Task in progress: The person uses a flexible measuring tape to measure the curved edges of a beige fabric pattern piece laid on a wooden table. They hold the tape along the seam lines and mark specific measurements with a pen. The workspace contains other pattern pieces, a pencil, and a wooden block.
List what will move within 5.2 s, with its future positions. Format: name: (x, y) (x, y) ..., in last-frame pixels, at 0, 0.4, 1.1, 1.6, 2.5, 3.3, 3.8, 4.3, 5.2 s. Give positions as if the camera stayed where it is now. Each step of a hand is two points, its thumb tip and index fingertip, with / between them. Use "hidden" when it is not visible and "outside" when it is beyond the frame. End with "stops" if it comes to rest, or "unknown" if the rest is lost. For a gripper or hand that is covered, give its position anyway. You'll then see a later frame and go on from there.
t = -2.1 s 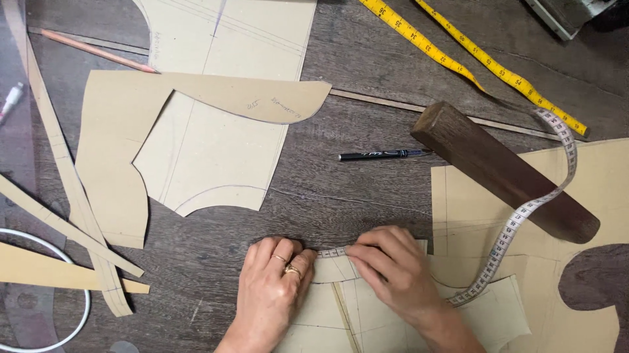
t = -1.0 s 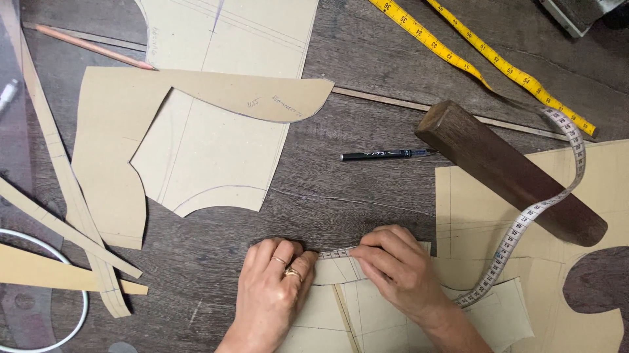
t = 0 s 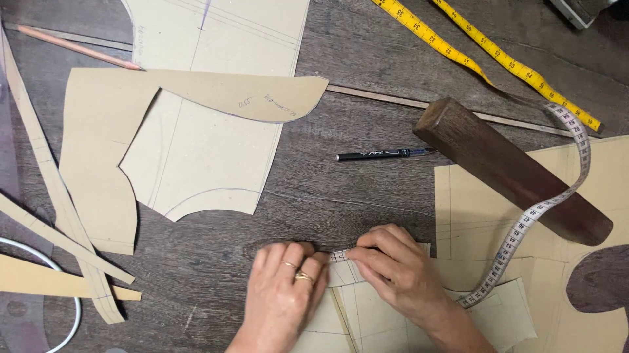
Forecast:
yellow and white measuring tape: (576, 125) (578, 125) (581, 123) (582, 123) (592, 125) stops
left hand: (331, 264)/(323, 257) (339, 260)/(335, 253) (344, 256)/(340, 253) (347, 265)/(342, 256) (385, 250)/(382, 246) (389, 253)/(386, 244) (389, 254)/(385, 242) (390, 254)/(386, 241) (389, 246)/(384, 238)
right hand: (355, 255)/(350, 253) (356, 257)/(351, 253) (357, 256)/(353, 253) (376, 259)/(372, 254) (415, 247)/(414, 249) (421, 248)/(418, 247) (419, 245)/(418, 246) (421, 245)/(418, 245) (450, 248)/(445, 249)

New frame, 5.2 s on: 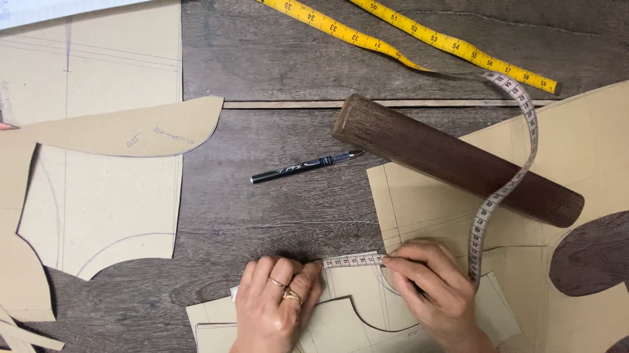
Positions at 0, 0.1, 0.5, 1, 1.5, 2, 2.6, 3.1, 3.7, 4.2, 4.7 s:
yellow and white measuring tape: (524, 99) (523, 99) (524, 99) (524, 98) (526, 100) (534, 108) (533, 112) (535, 113) (533, 117) (536, 123) (545, 112)
left hand: (323, 269)/(317, 261) (323, 268)/(316, 261) (321, 267)/(317, 261) (323, 269)/(317, 261) (319, 272)/(314, 265) (317, 275)/(313, 266) (309, 275)/(311, 268) (305, 293)/(311, 273) (246, 310)/(221, 290) (239, 267)/(224, 277) (229, 240)/(215, 245)
right hand: (396, 258)/(389, 262) (395, 256)/(390, 263) (397, 255)/(389, 261) (397, 253)/(389, 259) (396, 258)/(387, 265) (394, 266)/(387, 270) (394, 269)/(386, 275) (393, 270)/(385, 275) (399, 265)/(392, 265) (385, 238)/(382, 232) (377, 204)/(365, 198)

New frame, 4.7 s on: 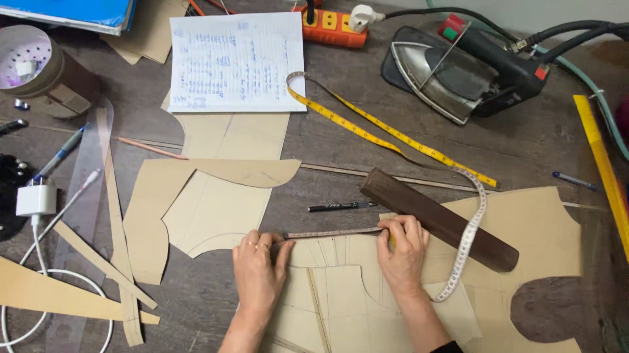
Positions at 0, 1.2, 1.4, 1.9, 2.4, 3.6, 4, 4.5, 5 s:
yellow and white measuring tape: (477, 182) (476, 191) (476, 189) (466, 188) (460, 192) (450, 203) (451, 203) (448, 204) (444, 207)
small beige bodice pattern piece with taped darts: (317, 309) outside (324, 342) stops
left hand: (290, 242)/(280, 245) (336, 298)/(322, 299) (297, 271)/(288, 258) (286, 250)/(281, 231) (286, 243)/(278, 241) (273, 240)/(273, 237) (272, 240)/(273, 237) (271, 239)/(272, 237) (268, 236)/(269, 239)
right hand: (388, 232)/(381, 226) (384, 232)/(376, 228) (386, 230)/(376, 226) (387, 229)/(375, 225) (377, 228)/(374, 223) (384, 237)/(382, 230) (385, 238)/(383, 230) (385, 239)/(383, 230) (415, 233)/(415, 229)

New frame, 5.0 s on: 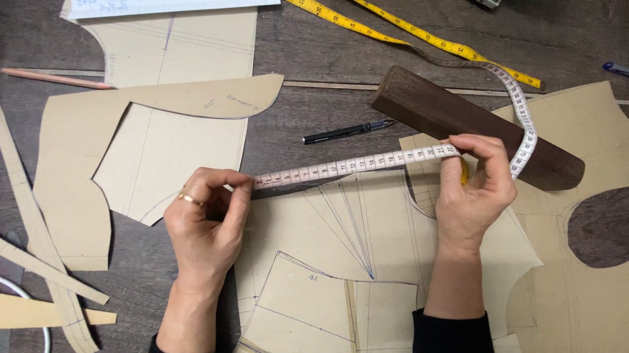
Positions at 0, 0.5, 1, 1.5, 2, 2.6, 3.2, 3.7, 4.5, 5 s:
yellow and white measuring tape: (513, 86) (516, 86) (516, 86) (514, 86) (515, 86) (514, 88) (513, 88) (517, 93) (534, 87) (529, 72)
right hand: (451, 150)/(454, 141) (459, 157)/(457, 142) (453, 154)/(452, 144) (452, 156)/(447, 144) (447, 157)/(443, 144) (443, 155)/(439, 144) (432, 167)/(427, 146) (415, 154)/(407, 157) (406, 151)/(402, 150) (401, 147)/(398, 149)

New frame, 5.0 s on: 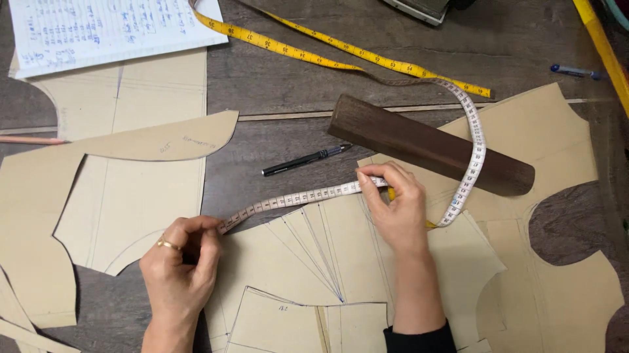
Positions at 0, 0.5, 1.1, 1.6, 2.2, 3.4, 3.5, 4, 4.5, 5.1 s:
yellow and white measuring tape: (467, 101) (482, 102) (484, 108) (486, 120) (484, 109) (483, 103) stops
left hand: (208, 231)/(215, 227) (210, 232)/(219, 222) (220, 225)/(223, 217) (220, 222)/(223, 217) (223, 217)/(225, 210) stops
right hand: (361, 176)/(359, 177) (358, 179)/(357, 179) (367, 303)/(364, 274) (352, 311)/(357, 278) (363, 313)/(364, 280) (425, 294)/(409, 275) (445, 282)/(434, 266) (440, 284)/(429, 273) (413, 284)/(406, 275) (404, 279)/(399, 277)

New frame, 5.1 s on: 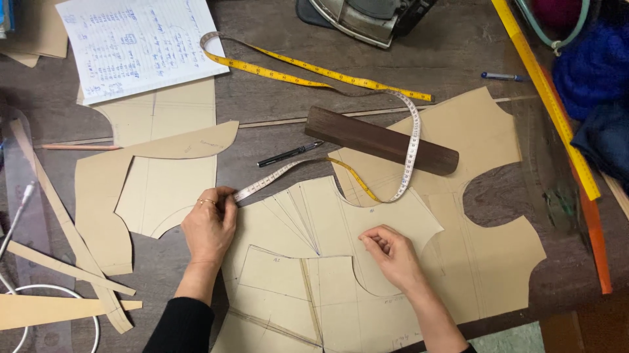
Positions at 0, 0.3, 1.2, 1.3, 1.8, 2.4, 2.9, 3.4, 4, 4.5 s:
yellow and white measuring tape: (411, 106) (409, 106) (369, 94) (371, 94) (371, 94) (375, 93) (385, 96) (385, 97) (387, 97) (393, 98)
left hand: (228, 199)/(230, 194) (232, 207)/(235, 199) (219, 222)/(208, 207) (210, 215)/(199, 197) (220, 230)/(224, 225) (267, 207)/(271, 199) (272, 214)/(277, 194) (277, 211)/(276, 193) (281, 213)/(276, 192) (282, 215)/(276, 193)
right hand: (364, 238)/(360, 237) (313, 221)/(310, 198) (242, 224)/(239, 222) (242, 224)/(239, 222) (242, 221)/(239, 219) (292, 214)/(287, 209) (296, 190)/(302, 194) (292, 188)/(299, 194) (310, 184)/(320, 189) (309, 183)/(321, 187)

